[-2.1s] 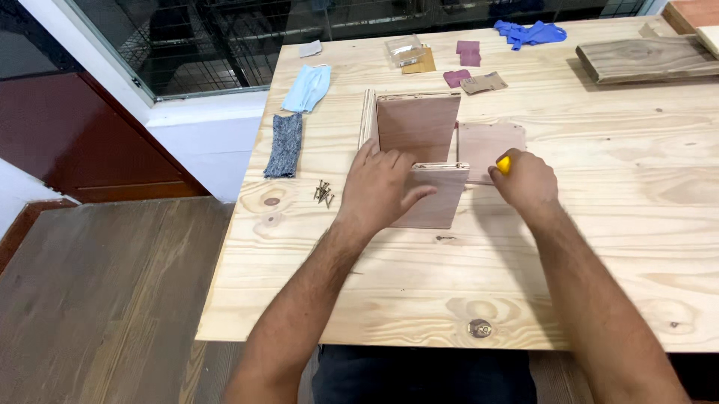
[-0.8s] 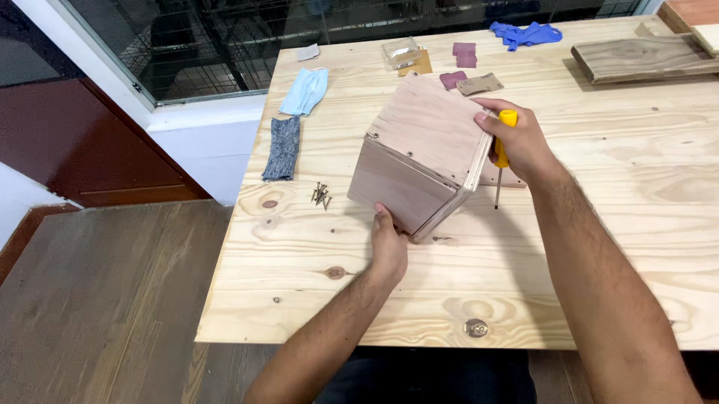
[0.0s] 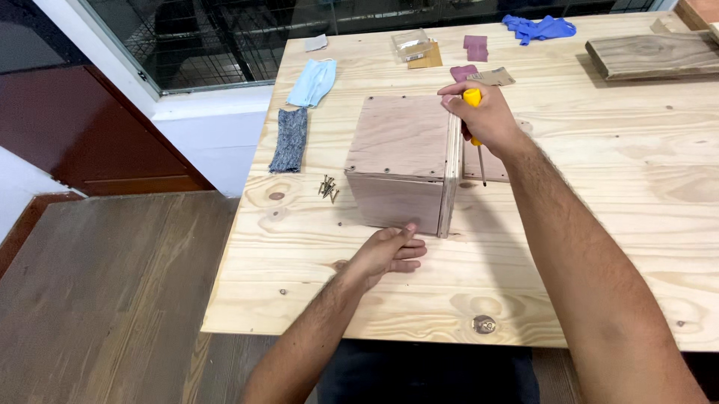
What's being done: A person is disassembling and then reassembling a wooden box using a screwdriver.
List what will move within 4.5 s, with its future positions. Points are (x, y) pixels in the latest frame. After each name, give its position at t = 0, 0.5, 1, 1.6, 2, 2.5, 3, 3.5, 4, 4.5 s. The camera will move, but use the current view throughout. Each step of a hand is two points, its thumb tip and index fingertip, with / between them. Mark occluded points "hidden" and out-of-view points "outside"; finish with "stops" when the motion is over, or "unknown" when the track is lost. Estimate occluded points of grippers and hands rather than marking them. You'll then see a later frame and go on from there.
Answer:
plywood box: (404, 163) (409, 159) (418, 157) (415, 154) (418, 156) (418, 156) (418, 156) (418, 156) (432, 152) (429, 144)
yellow-handled screwdriver: (476, 132) (502, 108) (505, 74) (479, 80) (472, 86) (465, 89) (462, 93) (454, 100) (465, 73) (527, 66)
dark metal screw: (433, 173) (428, 165) (448, 159) (448, 159) (448, 159) (448, 159) (448, 158) (444, 162) (471, 144) (463, 146)
dark metal screw: (386, 169) (385, 161) (402, 163) (402, 163) (402, 163) hidden hidden hidden hidden (421, 153)
left hand: (414, 223)/(415, 237) (393, 202)/(342, 175) (417, 204)/(374, 184) (415, 199)/(368, 177) (368, 169)/(341, 150) (458, 94)/(473, 75) (468, 107)/(467, 98) (455, 110)/(461, 100) (468, 170)/(449, 123) (411, 160)/(414, 149)
right hand: (446, 101)/(440, 91) (480, 82)/(488, 67) (520, 3)/(521, 20) (478, 18)/(486, 25) (465, 32)/(472, 27) (454, 47)/(459, 37) (427, 65)/(467, 24) (436, 58)/(438, 33) (456, 42)/(451, 22) outside

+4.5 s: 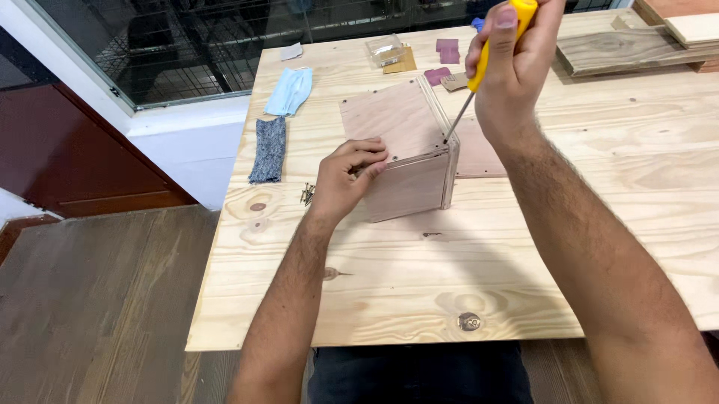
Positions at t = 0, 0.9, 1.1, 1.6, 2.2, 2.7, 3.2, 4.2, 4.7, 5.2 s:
yellow-handled screwdriver: (483, 70) (423, 89) (417, 89) (409, 87) (450, 83) (419, 93) (445, 88) (430, 103) (430, 94) (440, 89)
dark metal screw: (438, 147) (422, 156) stops
dark metal screw: (395, 157) (380, 164) stops
left hand: (385, 164)/(388, 154) (352, 176)/(361, 181) (354, 177)/(362, 181) (353, 176)/(358, 188) (355, 178)/(363, 176) (354, 178)/(362, 182) (354, 179)/(363, 183) (354, 178)/(363, 175) (353, 177)/(362, 176) (353, 179)/(360, 182)
right hand: (510, 5)/(507, 4) (427, 26)/(412, 31) (419, 18)/(394, 31) (397, 9)/(386, 57) outside/(463, 26) (388, 28)/(434, 46) (420, 49)/(476, 51) (431, 77)/(432, 74) (405, 74)/(448, 43) (401, 64)/(471, 54)

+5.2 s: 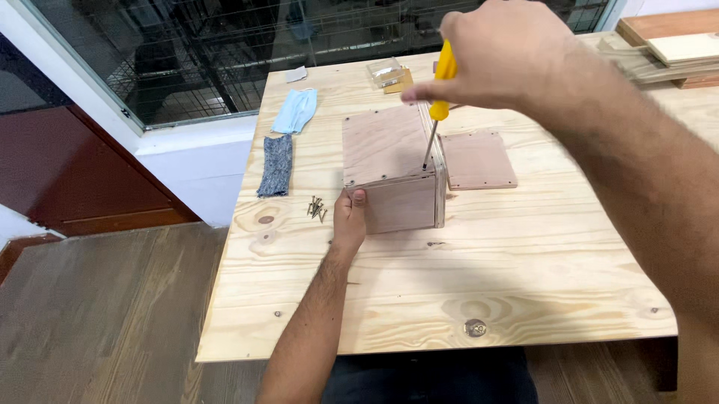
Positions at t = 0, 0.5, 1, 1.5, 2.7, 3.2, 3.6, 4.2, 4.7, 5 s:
yellow-handled screwdriver: (442, 103) (441, 107) (436, 110) (432, 115) (427, 113) (428, 109) (431, 107) (440, 106) (431, 110) (438, 106)
right hand: (406, 82)/(469, 73) (412, 84)/(461, 62) (419, 84)/(444, 79) (428, 105)/(431, 98) (411, 87)/(413, 81) (426, 84)/(406, 81) (443, 85)/(410, 70) (410, 77)/(446, 63) (432, 95)/(422, 79) (423, 78)/(417, 61)

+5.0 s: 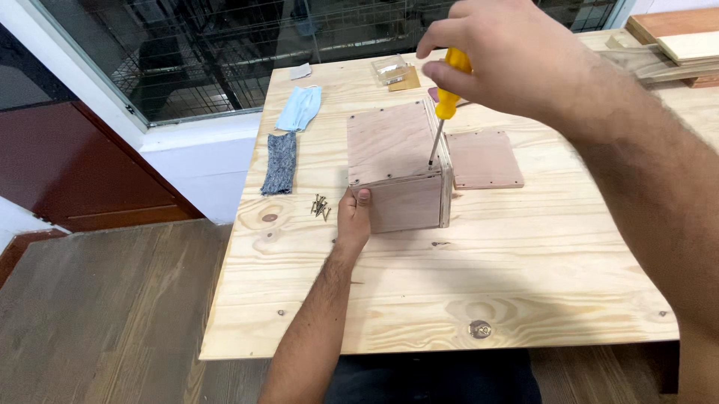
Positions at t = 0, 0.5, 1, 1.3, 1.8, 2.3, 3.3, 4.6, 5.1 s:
yellow-handled screwdriver: (447, 104) (445, 107) (442, 105) (444, 106) (443, 106) (446, 83) (406, 112) (399, 117) (391, 128)
dark metal screw: (430, 165) (433, 162) (434, 161) (434, 160) (432, 160) (424, 149) hidden (338, 210) (338, 210)
left hand: (364, 188)/(371, 182) (352, 187)/(345, 180) (432, 165)/(432, 163) (435, 163)/(428, 164) (433, 164)/(432, 163) (429, 150)/(421, 153) (338, 197)/(331, 195) (393, 198)/(389, 187) (392, 198)/(388, 186)
right hand: (431, 76)/(426, 58) (441, 94)/(424, 69) (446, 96)/(424, 69) (444, 86)/(435, 69) (453, 96)/(422, 74) (454, 71)/(435, 38) (393, 79)/(400, 53) (372, 86)/(384, 63) (364, 104)/(384, 95)

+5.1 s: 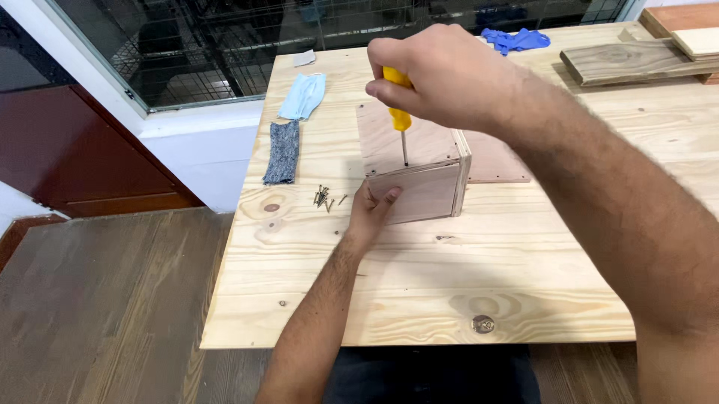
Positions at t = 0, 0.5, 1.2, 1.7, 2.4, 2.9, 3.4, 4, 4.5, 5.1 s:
yellow-handled screwdriver: (401, 114) (408, 110) (412, 105) (412, 107) (409, 108) (410, 105) (406, 113) (402, 103) (405, 106) (408, 106)
right hand: (374, 89)/(396, 80) (396, 83)/(408, 81) (376, 80)/(435, 60) (384, 72)/(414, 69) (383, 75)/(408, 59) (375, 63)/(425, 58) (387, 83)/(409, 80) (383, 77)/(393, 51) (384, 67)/(409, 65) (400, 71)/(407, 55)

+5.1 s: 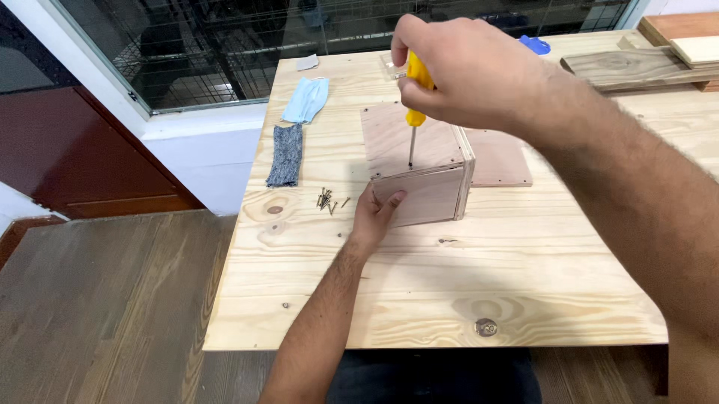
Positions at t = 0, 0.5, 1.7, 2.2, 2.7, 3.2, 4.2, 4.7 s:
yellow-handled screwdriver: (416, 109) (419, 106) (421, 106) (417, 107) (419, 108) (425, 107) (426, 99) (426, 86)
left hand: (402, 192)/(397, 188) (402, 192)/(397, 177) (402, 192)/(397, 180) (402, 192)/(397, 178) (402, 193)/(397, 178) (401, 193)/(398, 177) (415, 163)/(413, 161) (424, 157)/(412, 161)
right hand: (409, 75)/(416, 60) (392, 70)/(437, 56) (392, 59)/(423, 62) (412, 78)/(410, 68) (415, 78)/(399, 56) (394, 77)/(423, 64) (409, 70)/(409, 46) (424, 78)/(411, 28)

